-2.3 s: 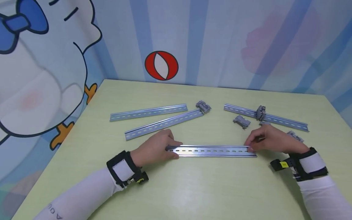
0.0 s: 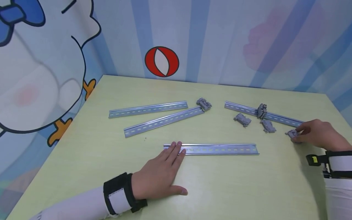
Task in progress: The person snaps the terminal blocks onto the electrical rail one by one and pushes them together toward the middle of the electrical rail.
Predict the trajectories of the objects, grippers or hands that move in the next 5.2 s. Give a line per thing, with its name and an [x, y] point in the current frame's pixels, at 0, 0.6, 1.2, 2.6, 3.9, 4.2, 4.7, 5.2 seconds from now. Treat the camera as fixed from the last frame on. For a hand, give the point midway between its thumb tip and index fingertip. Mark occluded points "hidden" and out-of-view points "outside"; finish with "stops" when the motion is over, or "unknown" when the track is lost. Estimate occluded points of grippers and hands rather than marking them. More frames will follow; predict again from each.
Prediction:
gray terminal block: hidden [292, 141] [271, 150] [257, 146] [256, 145] [256, 146] [253, 145] [238, 146]

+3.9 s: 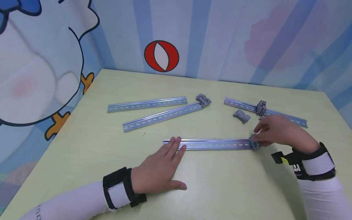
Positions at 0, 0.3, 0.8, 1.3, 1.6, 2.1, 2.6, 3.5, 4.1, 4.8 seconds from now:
gray terminal block: [255, 142] [254, 142] [251, 142] [236, 142] [230, 142] [219, 142] [210, 142] stops
right hand: [245, 136] [248, 136] [245, 137] [232, 137] [226, 137] [216, 137] [207, 137] [216, 129] [259, 113] [261, 123]

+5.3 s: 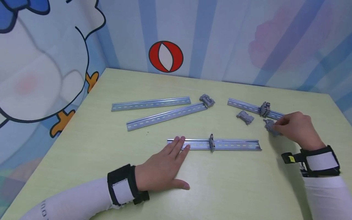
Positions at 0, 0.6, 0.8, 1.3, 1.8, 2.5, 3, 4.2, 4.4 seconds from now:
gray terminal block: [271, 126] [266, 138] [263, 144] [260, 143] [259, 142] stops
right hand: [265, 126] [258, 134] [254, 138] [253, 138] [252, 136] stops

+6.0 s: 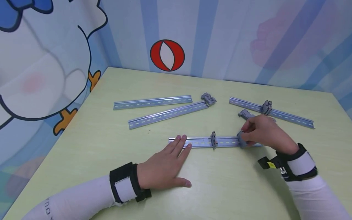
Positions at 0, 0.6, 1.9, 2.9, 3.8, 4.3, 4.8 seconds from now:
gray terminal block: [242, 139] [234, 139] [217, 140] stops
right hand: [236, 133] [229, 134] [216, 136] [215, 135] [263, 125] stops

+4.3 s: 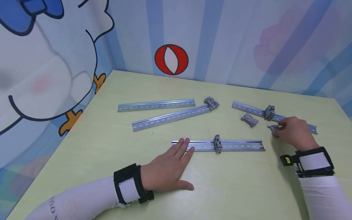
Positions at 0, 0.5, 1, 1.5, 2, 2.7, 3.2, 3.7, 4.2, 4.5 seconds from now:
gray terminal block: [274, 129] [274, 129] [274, 134] [267, 140] [264, 143] stops
right hand: [267, 128] [267, 129] [266, 131] [258, 134] [254, 139] [253, 138] [252, 138] [251, 137] [256, 138] [257, 138]

